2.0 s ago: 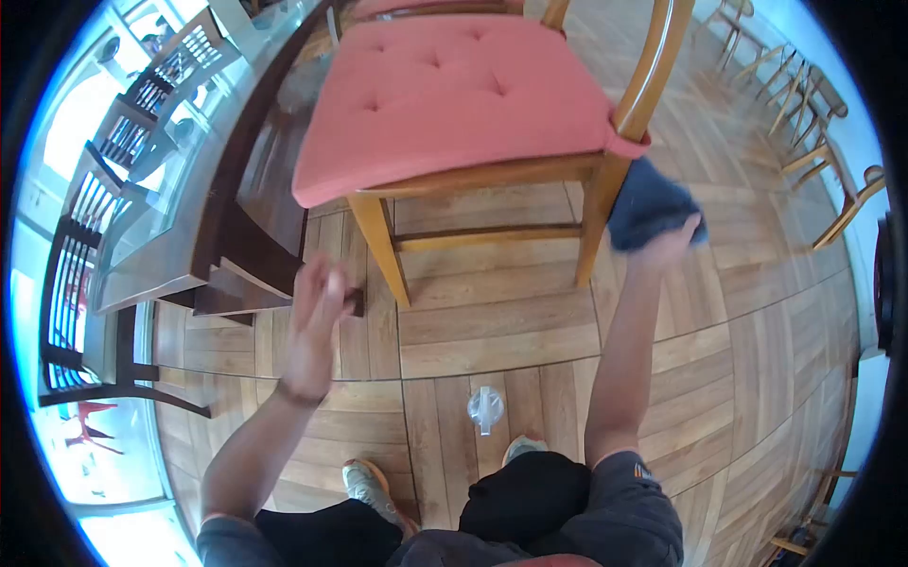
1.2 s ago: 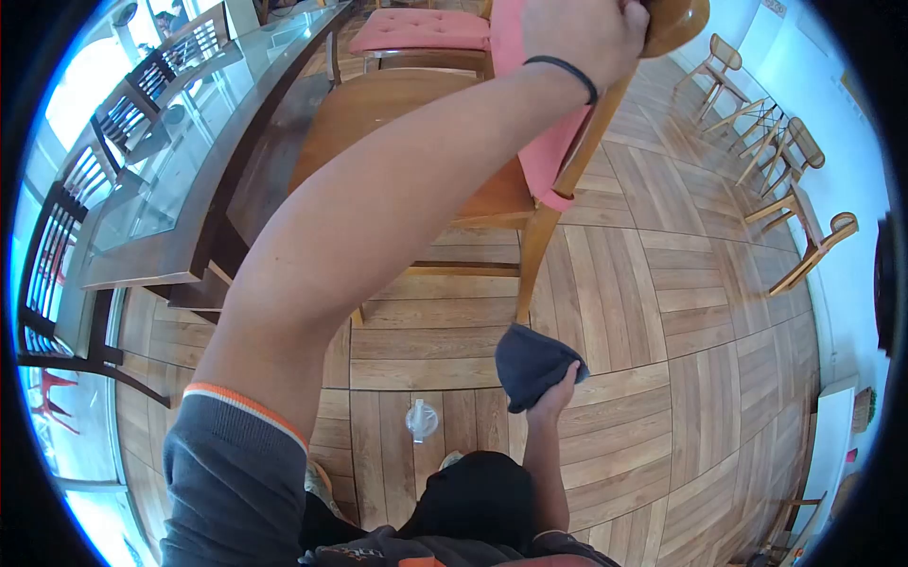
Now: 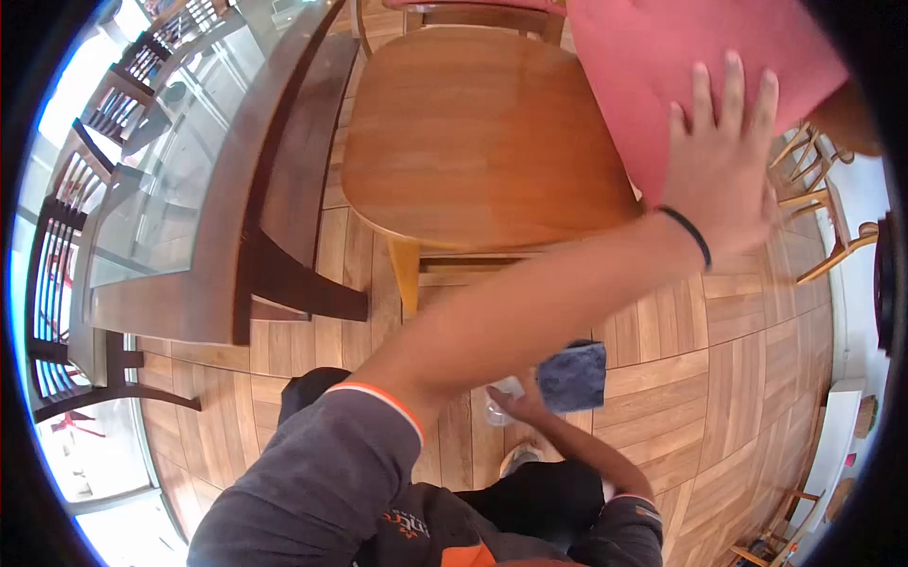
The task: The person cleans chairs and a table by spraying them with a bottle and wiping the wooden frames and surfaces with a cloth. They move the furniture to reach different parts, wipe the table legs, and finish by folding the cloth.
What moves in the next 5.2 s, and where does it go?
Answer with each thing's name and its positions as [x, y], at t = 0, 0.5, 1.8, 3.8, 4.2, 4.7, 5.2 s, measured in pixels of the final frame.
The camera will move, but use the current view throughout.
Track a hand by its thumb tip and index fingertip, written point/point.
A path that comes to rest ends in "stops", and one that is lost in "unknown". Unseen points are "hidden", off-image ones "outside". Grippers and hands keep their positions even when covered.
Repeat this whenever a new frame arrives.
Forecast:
dark blue-grey cloth: [572, 376] [572, 376] [572, 376] hidden [671, 257] [532, 204] [509, 204]
clear spray bottle: [501, 401] [501, 287] [589, 267] [528, 410] stops
red tufted seat cushion: [688, 71] [691, 51] [695, 69] hidden [691, 87] [693, 66] [681, 65]
left hand: [764, 169]/[749, 77] [838, 168]/[755, 75] [842, 182]/[759, 75] unknown
right hand: [487, 388]/[491, 365] [467, 300]/[473, 237] [567, 266]/[588, 209] unknown

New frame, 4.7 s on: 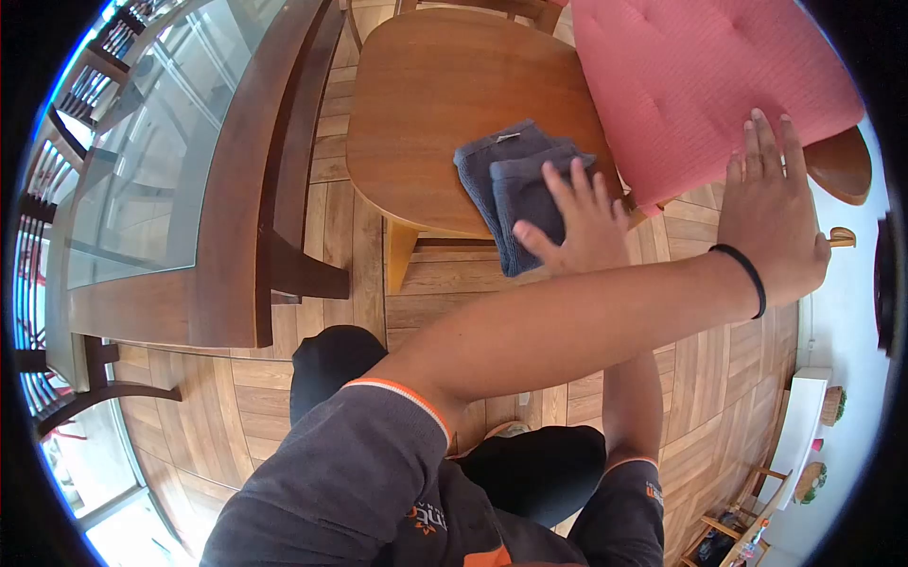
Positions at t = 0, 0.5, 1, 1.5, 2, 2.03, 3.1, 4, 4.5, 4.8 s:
dark blue-grey cloth: [519, 187] [483, 153] [412, 110] outside [469, 105] [483, 117] outside outside [567, 114] [458, 142]
red tufted seat cushion: [698, 85] [677, 71] [664, 22] [655, 25] [682, 13] [686, 16] [675, 47] [681, 48] [680, 43] [678, 36]
left hand: [805, 233]/[770, 121] [801, 218]/[782, 126] [773, 210]/[777, 111] [791, 165]/[776, 80] unknown
right hand: [523, 220]/[556, 162] [477, 185]/[479, 135] [401, 201]/[395, 148] [449, 21]/outside [440, 172]/[450, 124] [454, 181]/[468, 133] [395, 29]/outside [497, 45]/[505, 21] [549, 160]/[557, 123] [423, 200]/[435, 146]

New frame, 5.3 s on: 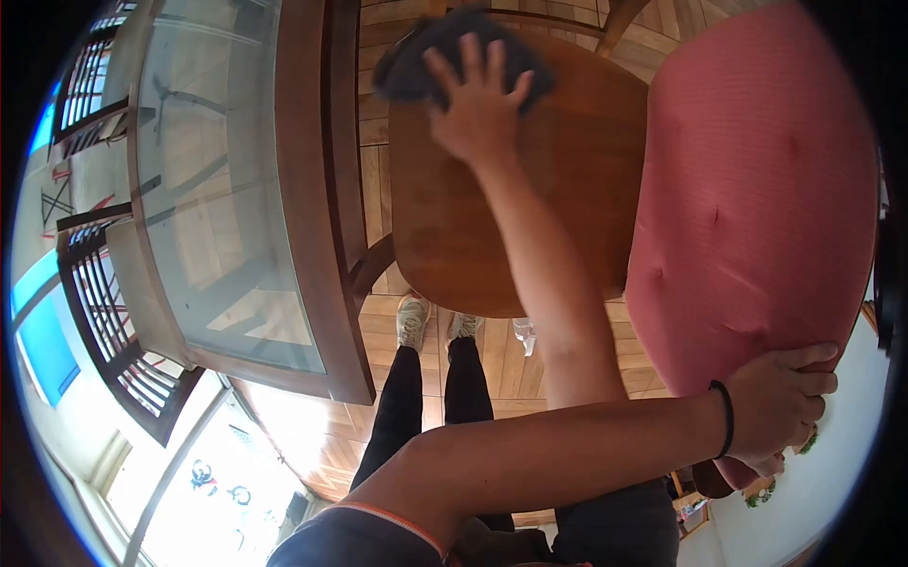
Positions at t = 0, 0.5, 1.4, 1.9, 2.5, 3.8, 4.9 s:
dark blue-grey cloth: [461, 64] [592, 117] [599, 195] [439, 244] [590, 184] [438, 230] [630, 111]
red tufted seat cushion: [745, 215] [749, 221] [745, 230] [737, 232] [748, 227] [732, 236] [746, 242]
left hand: [777, 468]/[794, 443] [779, 471]/[795, 442] [779, 467]/[801, 438] [784, 469]/[803, 443] [780, 476]/[797, 450] [566, 361]/[570, 348] [732, 445]/[745, 431]
right hand: [432, 103]/[431, 56] [559, 136]/[587, 103] [574, 226]/[598, 193] [426, 300]/[428, 253] [562, 203]/[596, 173] [416, 293]/[409, 243] [587, 88]/[622, 74]

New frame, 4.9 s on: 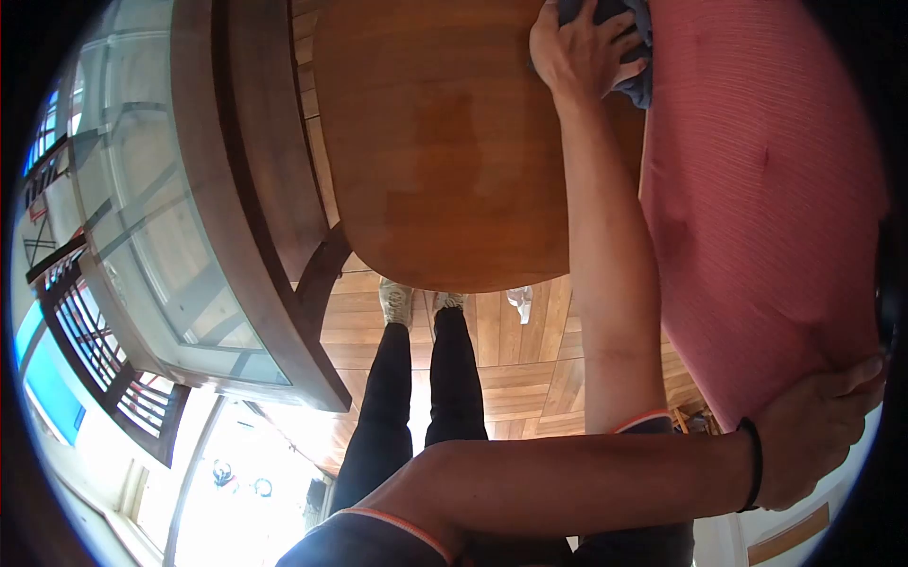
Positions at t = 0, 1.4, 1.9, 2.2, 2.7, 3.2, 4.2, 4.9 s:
dark blue-grey cloth: [619, 31] [554, 297] [481, 470] [531, 520] [580, 545] [579, 553] [218, 205] hidden
red tufted seat cushion: [766, 191] [751, 123] [515, 112] [522, 107] stops
left hand: [760, 445]/[775, 426] [779, 504]/[823, 470] [294, 389]/[315, 330] [317, 468]/[320, 448] unknown
right hand: [560, 4]/outside [547, 336]/[554, 322] [505, 482]/[499, 457] [557, 531]/[549, 509] [599, 553]/[594, 536] [599, 562]/[596, 545] [209, 260]/[245, 208] unknown

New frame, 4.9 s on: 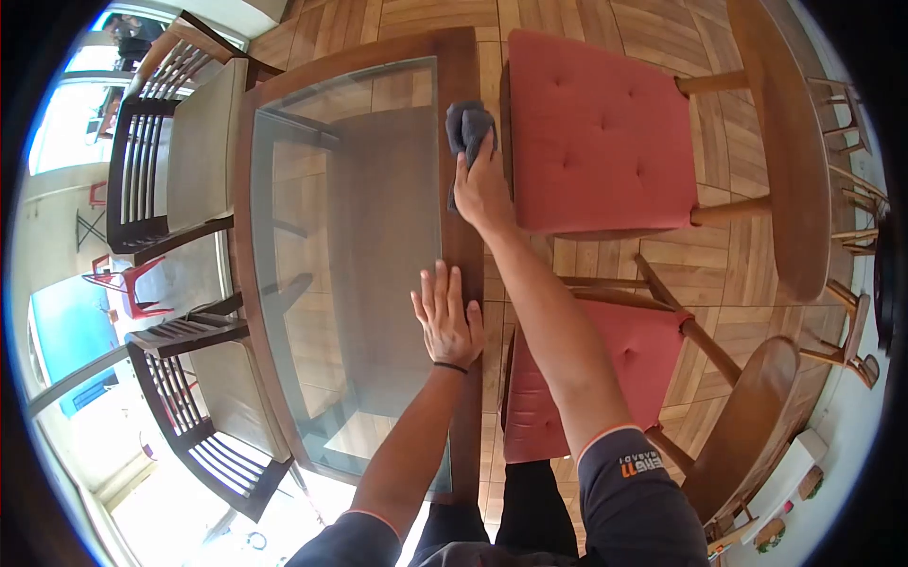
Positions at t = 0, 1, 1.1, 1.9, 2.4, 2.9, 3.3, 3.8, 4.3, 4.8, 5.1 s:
dark blue-grey cloth: [470, 135] [469, 160] [473, 202] [484, 468] [496, 498] [413, 491] [454, 501] [521, 499] [495, 556] [503, 552] [549, 542]
clear spray bottle: [567, 439] [567, 439] [567, 439] [567, 439] [567, 439] [567, 439] [567, 439] [567, 439] [567, 439] [568, 440] [553, 419]
left hand: [471, 302]/[452, 269] [470, 299]/[455, 272] [468, 304]/[452, 276] [526, 412]/[525, 384] [520, 453]/[528, 438] [518, 442]/[530, 427] [519, 449]/[526, 436] [518, 450]/[525, 440] [534, 517]/[543, 507] [583, 474]/[565, 459] [571, 435]/[562, 427]
right hand: [462, 154]/[493, 129] [470, 185]/[491, 156] [472, 228]/[494, 196] [478, 485]/[498, 474] [485, 506]/[486, 496] [399, 491]/[412, 487] [446, 501]/[453, 497] [532, 509]/[533, 503] [507, 560]/[507, 555] [512, 556]/[512, 552] [557, 547]/[555, 544]

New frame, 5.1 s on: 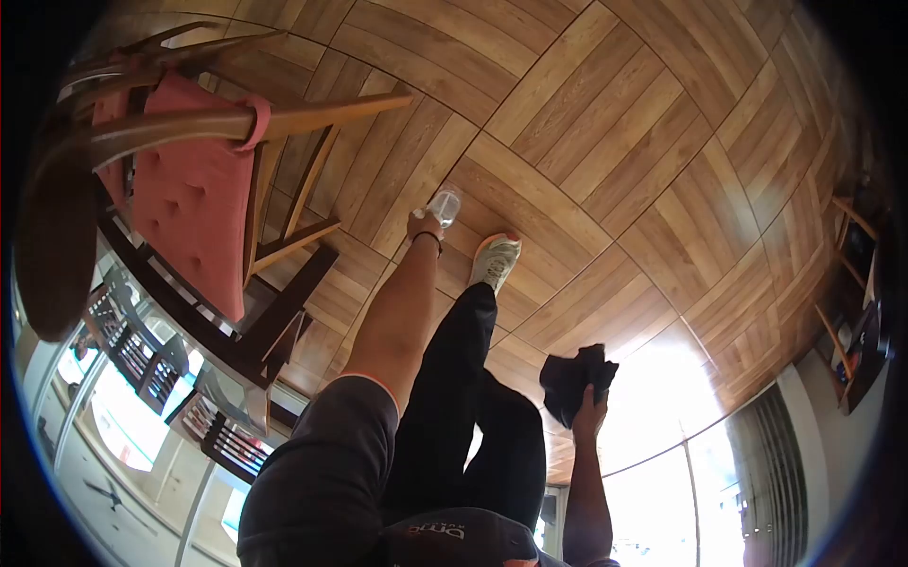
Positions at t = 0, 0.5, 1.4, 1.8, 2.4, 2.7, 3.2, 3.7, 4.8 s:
dark blue-grey cloth: [575, 381] [701, 161] outside outside outside outside outside outside outside
clear spray bottle: [441, 208] [449, 160] hidden outside [273, 2] [214, 33] [179, 25] [160, 18] [412, 12]
left hand: [431, 207]/[421, 210] [442, 144]/[423, 124] unknown
right hand: [590, 385]/[598, 377] [713, 170]/[717, 162] unknown

